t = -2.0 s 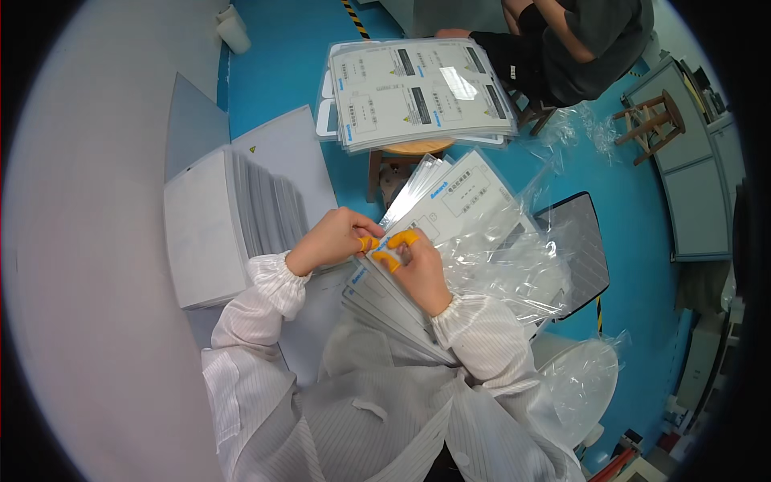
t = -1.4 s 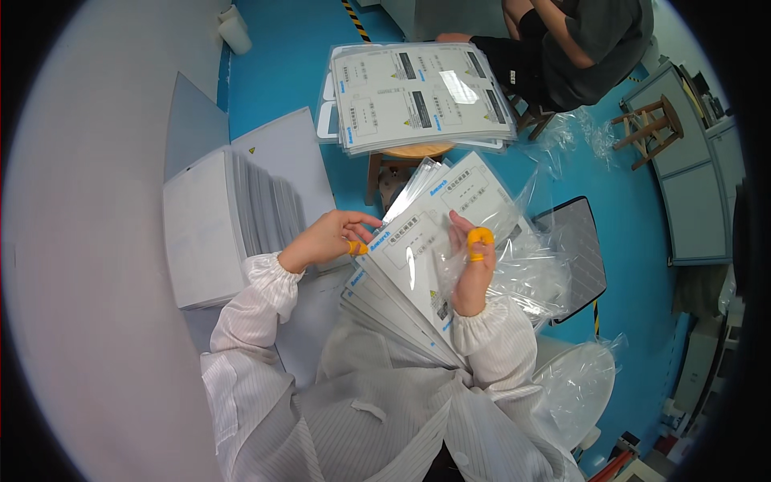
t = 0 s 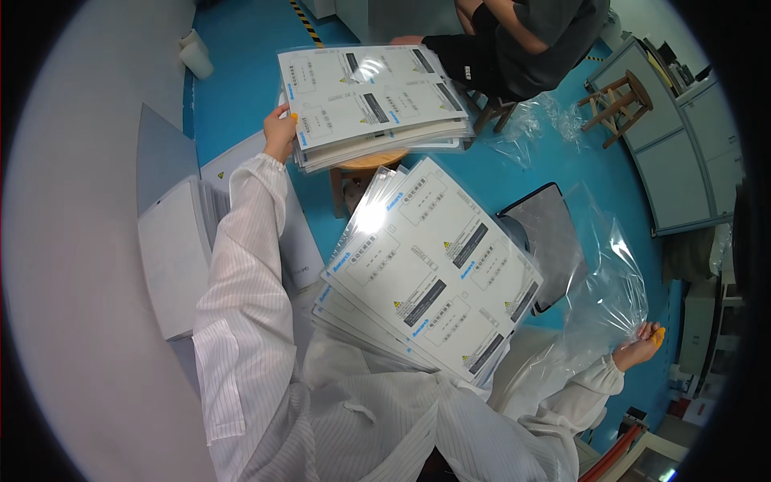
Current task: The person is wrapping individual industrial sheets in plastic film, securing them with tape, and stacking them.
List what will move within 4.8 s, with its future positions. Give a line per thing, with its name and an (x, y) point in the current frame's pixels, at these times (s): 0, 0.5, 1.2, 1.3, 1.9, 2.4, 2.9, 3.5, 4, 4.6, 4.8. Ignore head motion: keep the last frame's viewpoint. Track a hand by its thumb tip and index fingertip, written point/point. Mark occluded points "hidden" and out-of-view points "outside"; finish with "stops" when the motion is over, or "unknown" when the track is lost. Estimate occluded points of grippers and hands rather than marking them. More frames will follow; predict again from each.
printed label sheet: (436, 268) (436, 268) (441, 256) (449, 258) (451, 258) (429, 260) (436, 255) (442, 252) (441, 251) (439, 254) (430, 246)
clear plastic film bunch: (596, 301) (517, 285) (561, 286) (604, 299) (559, 369) (545, 360) stops
left hand: (296, 115)/(292, 106) (317, 154)/(316, 143) (332, 263)/(336, 244) (329, 264)/(332, 244) (334, 264)/(339, 241) (325, 254)/(337, 240) (337, 267)/(343, 252) (350, 265)/(357, 257) (347, 264)/(359, 256) (347, 264)/(357, 255) (342, 264)/(353, 253)
right hand: (662, 327)/(655, 329) (574, 292)/(579, 277) (620, 283)/(623, 272) (664, 325)/(669, 317) (536, 356)/(542, 351) (577, 295)/(580, 284) (405, 274)/(402, 250) (359, 296)/(368, 249) (355, 297)/(364, 256) (380, 276)/(383, 264) (463, 244)/(455, 239)

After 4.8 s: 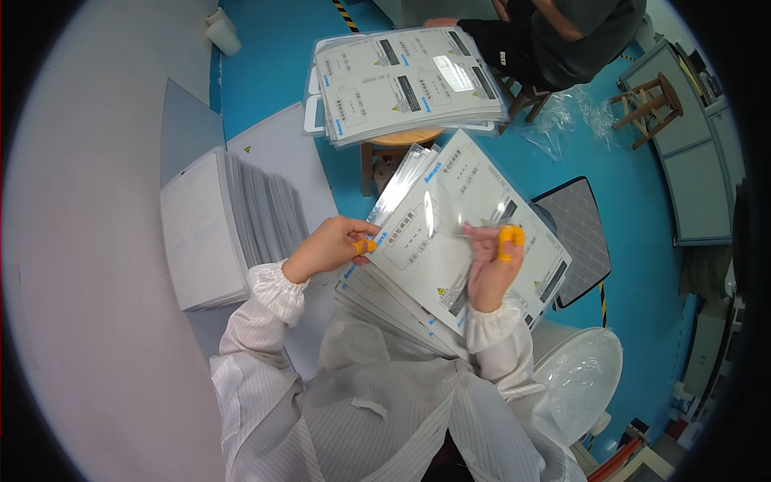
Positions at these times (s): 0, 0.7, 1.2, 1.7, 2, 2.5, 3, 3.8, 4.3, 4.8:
printed label sheet: (467, 235) (470, 230) (431, 95) (408, 75) stops
printed label sheet: hidden hidden (458, 252) (458, 252) (458, 252) (455, 244) (456, 239) (456, 240) (439, 230) (451, 232)
clear plastic film bunch: (448, 217) (477, 224) (619, 256) (606, 292) (587, 285) (516, 262) (493, 272) (501, 276) (527, 254) (509, 244)
left hand: (369, 248)/(381, 236) (406, 209)/(428, 195) (329, 98)/(335, 88) (331, 95)/(323, 87) (336, 97)/(322, 88) (358, 240)/(359, 235) (362, 237)/(365, 238) (361, 239)/(368, 237) (343, 239)/(356, 232) (374, 220)/(388, 207)
right hand: (501, 235)/(492, 229) (511, 223)/(506, 224) (664, 339)/(657, 344) (672, 357)/(664, 356) (671, 337)/(664, 327) (423, 262)/(429, 246) (358, 275)/(380, 249) (386, 259)/(393, 250) (529, 216)/(518, 211) (499, 218)/(489, 230)

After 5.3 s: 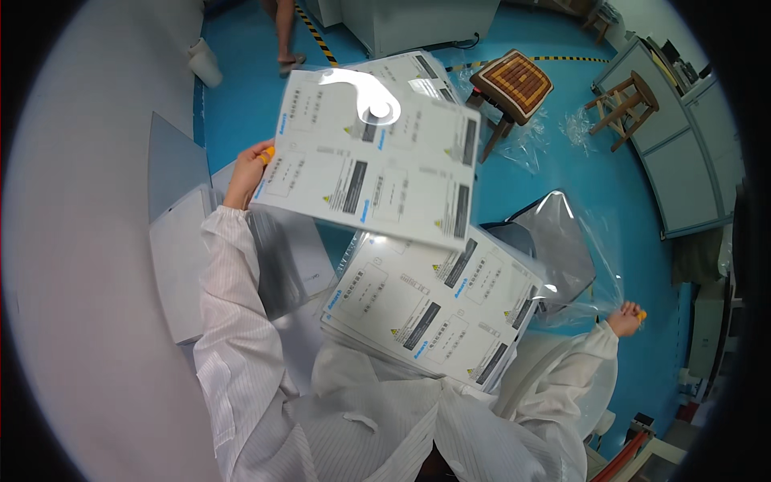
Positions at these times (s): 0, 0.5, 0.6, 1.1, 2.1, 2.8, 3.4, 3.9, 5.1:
printed label sheet: (373, 154) (377, 102) (378, 103) (374, 109) (374, 109) (374, 109) (374, 109) hidden hidden
printed label sheet: (434, 295) (434, 295) (434, 295) (434, 295) (423, 281) (420, 275) (424, 267) (390, 144) (372, 113)
clear plastic film bunch: (578, 265) (577, 289) (577, 294) (550, 292) (468, 290) (488, 293) (491, 274) (591, 268) (503, 287)
left hand: (273, 153)/(281, 144) (299, 127)/(300, 122) (298, 128)/(298, 122) (321, 164)/(321, 154) (327, 301)/(338, 288) (326, 292)/(339, 279) (363, 248)/(373, 238) (289, 135)/(294, 126) (327, 284)/(331, 262)
right hand: (637, 307)/(634, 309) (647, 336)/(640, 335) (651, 338)/(643, 338) (630, 304)/(617, 291) (337, 324)/(350, 302) (383, 293)/(384, 281) (458, 250)/(450, 252) (645, 304)/(641, 306) (440, 316)/(439, 299)

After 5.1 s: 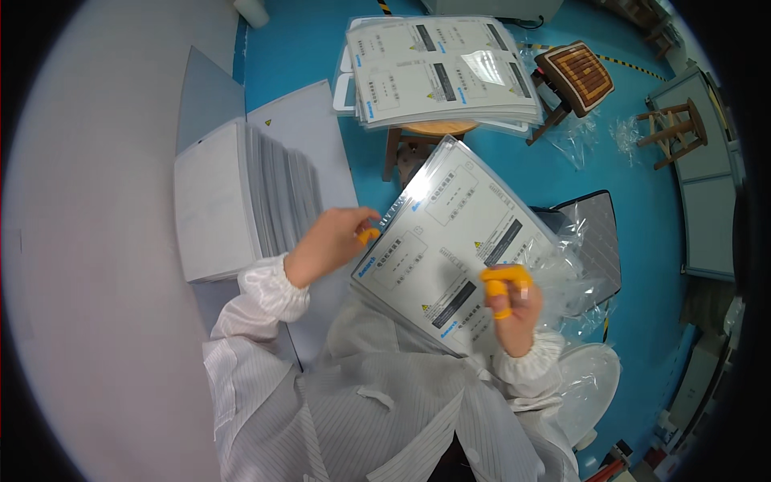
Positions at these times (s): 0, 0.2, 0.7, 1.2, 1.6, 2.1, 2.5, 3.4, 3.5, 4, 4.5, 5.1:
printed label sheet: (460, 253) (462, 252) (461, 254) (462, 250) (462, 252) (463, 253) (462, 253) (475, 243) (473, 243) (448, 137) (437, 58) (440, 65)
clear plastic film bunch: (560, 277) (524, 286) (508, 284) (507, 283) (507, 284) (512, 285) (507, 285) (553, 263) (548, 261) (619, 259) (605, 341) (586, 305)
left hand: (366, 237)/(374, 214) (364, 266)/(374, 243) (364, 260)/(376, 239) (369, 254)/(380, 244) (370, 255)/(380, 246) (369, 254)/(382, 243) (368, 249)/(380, 240) (385, 228)/(400, 220) (394, 222)/(409, 211) (334, 122)/(343, 115) (354, 71)/(352, 66) (390, 156)/(392, 145)
right hand: (492, 294)/(490, 275) (402, 285)/(402, 275) (380, 278)/(385, 265) (367, 290)/(383, 265) (368, 293)/(382, 266) (381, 283)/(388, 267) (383, 288)/(387, 276) (553, 235)/(544, 247) (538, 233)/(527, 243) (666, 338)/(660, 343) (664, 384)/(665, 375) (651, 348)/(646, 315)

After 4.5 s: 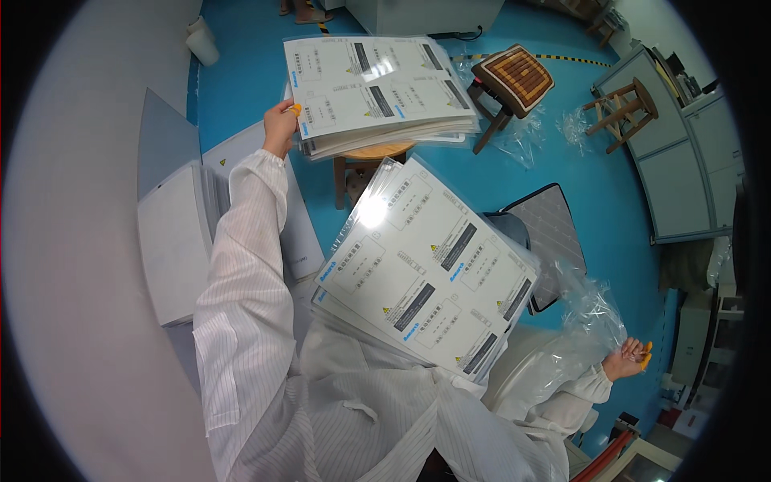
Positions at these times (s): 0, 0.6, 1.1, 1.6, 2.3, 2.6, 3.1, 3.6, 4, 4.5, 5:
printed label sheet: (426, 268) (426, 268) (426, 262) (428, 259) (425, 261) (424, 257) (423, 252) (382, 152) (376, 75) (378, 92) (378, 92)
stack of printed label sheets: (422, 277) (422, 277) (422, 277) (422, 277) (422, 277) (422, 277) (422, 277) (422, 277) (422, 277) (422, 277) (386, 269)
clear plastic film bunch: (578, 325) (544, 294) (485, 271) (482, 268) (469, 268) (491, 263) (501, 249) (564, 241) (567, 281) (554, 292) (530, 279)
left hand: (299, 105)/(298, 101) (336, 184)/(338, 173) (323, 271)/(333, 252) (330, 268)/(338, 258) (327, 267)/(336, 257) (320, 272)/(337, 256) (342, 256)/(362, 240) (277, 146)/(285, 139) (293, 99)/(296, 95) (313, 145)/(310, 135) (342, 270)/(337, 256)
right hand: (650, 352)/(648, 343) (620, 320)/(608, 291) (347, 298)/(354, 278) (342, 292)/(354, 274) (343, 296)/(348, 282) (395, 262)/(392, 256) (473, 232)/(464, 238) (620, 295)/(616, 301) (630, 333)/(624, 337) (640, 317)/(631, 308) (516, 272)/(509, 255)

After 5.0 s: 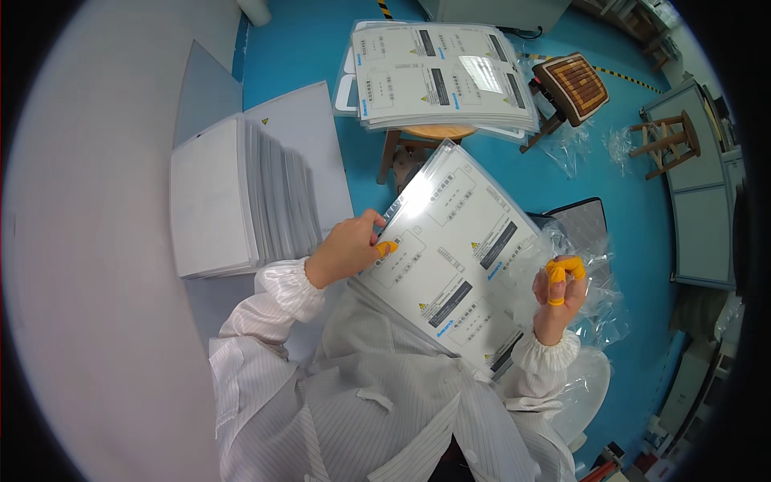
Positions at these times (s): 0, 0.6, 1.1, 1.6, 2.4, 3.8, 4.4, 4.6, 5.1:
clear plastic film bunch: (572, 289) (570, 289) (561, 305) (564, 309) (563, 312) hidden (548, 297) (535, 285) (520, 262)
left hand: (384, 246)/(381, 231) (385, 257)/(388, 243) (385, 224)/(381, 215) (353, 250)/(356, 243) (356, 246)/(361, 239) (363, 223)/(364, 208) (360, 211)/(359, 212) (363, 199)/(364, 193) (377, 194)/(380, 194)
right hand: (563, 280)/(556, 262) (565, 284)/(559, 268) (531, 286)/(528, 277) (519, 276)/(516, 271) (511, 276)/(508, 272) unknown

